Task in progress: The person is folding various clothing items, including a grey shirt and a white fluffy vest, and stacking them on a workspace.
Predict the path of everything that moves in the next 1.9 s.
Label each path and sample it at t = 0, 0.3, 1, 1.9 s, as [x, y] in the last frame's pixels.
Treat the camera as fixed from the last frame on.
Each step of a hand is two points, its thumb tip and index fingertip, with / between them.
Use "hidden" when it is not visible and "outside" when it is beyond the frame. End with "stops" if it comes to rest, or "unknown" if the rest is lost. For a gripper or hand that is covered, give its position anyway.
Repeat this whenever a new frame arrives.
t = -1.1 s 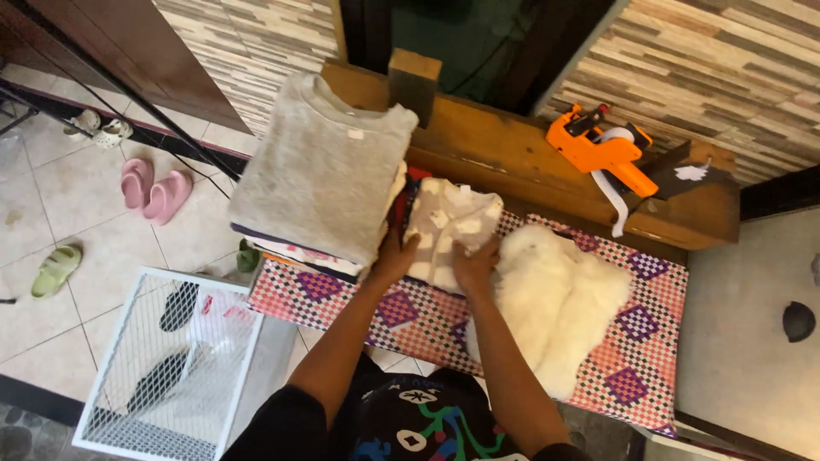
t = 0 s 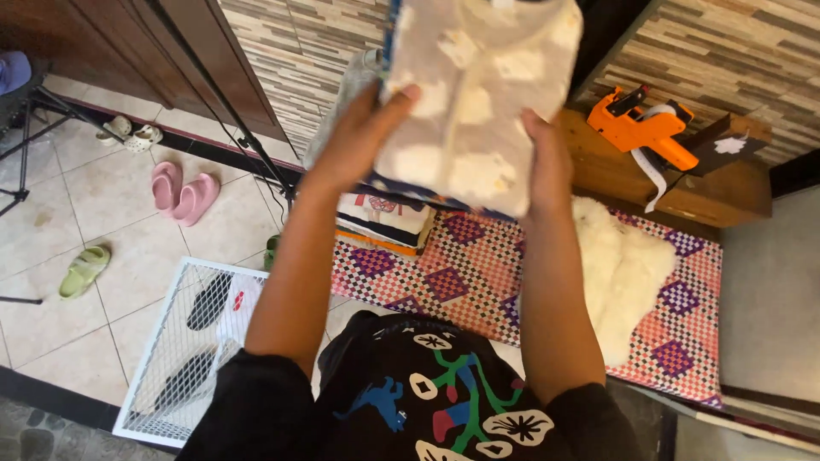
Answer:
small stack of folded clothes topped by a grey and white patterned vest: [471, 102] [401, 80] [415, 114] [405, 116]
left hand: [414, 88]/[415, 70] [350, 60]/[343, 63] [378, 100]/[352, 52] [355, 116]/[373, 75]
right hand: [525, 116]/[520, 106] [442, 84]/[459, 82] [461, 141]/[470, 97] [433, 134]/[451, 100]

